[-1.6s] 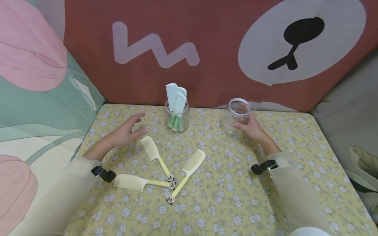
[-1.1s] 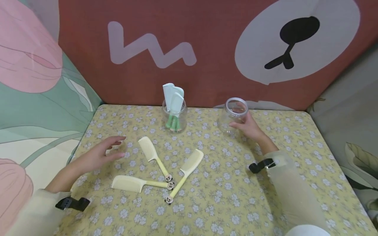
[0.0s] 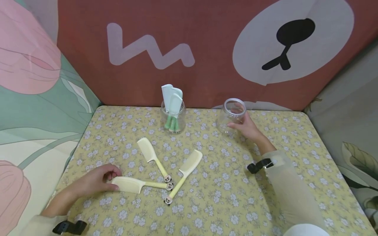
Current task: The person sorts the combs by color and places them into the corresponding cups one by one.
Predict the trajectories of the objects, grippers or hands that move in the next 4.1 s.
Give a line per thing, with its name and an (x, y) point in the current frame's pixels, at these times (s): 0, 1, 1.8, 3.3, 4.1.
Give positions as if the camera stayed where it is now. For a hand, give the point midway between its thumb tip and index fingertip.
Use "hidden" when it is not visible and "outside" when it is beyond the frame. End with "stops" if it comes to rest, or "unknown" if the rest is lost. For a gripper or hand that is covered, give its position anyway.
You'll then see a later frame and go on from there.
yellow comb: (140, 184) (139, 180) (139, 168) (176, 136) (208, 108)
left hand: (122, 183) (119, 173) (125, 153) (172, 115) (212, 86)

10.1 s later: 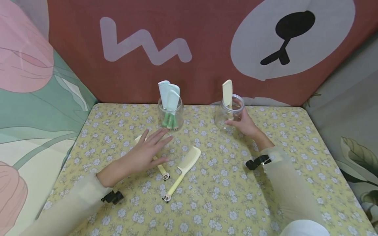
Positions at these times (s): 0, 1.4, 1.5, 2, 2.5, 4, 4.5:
yellow comb: (155, 158) (155, 158) (155, 158) (150, 156) (149, 155) (156, 142) (171, 128)
left hand: (172, 148) (150, 143) (150, 144) (147, 147) (141, 135) (154, 120) (171, 109)

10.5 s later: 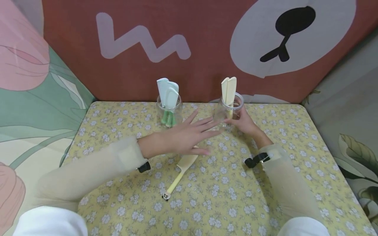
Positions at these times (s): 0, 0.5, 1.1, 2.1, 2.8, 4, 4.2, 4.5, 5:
yellow comb: (183, 170) (183, 170) (183, 170) (182, 167) (183, 164) (203, 136) (206, 131) (217, 116) (230, 98)
left hand: (217, 143) (207, 151) (200, 154) (201, 146) (200, 142) (212, 116) (217, 110) (228, 93) (240, 67)

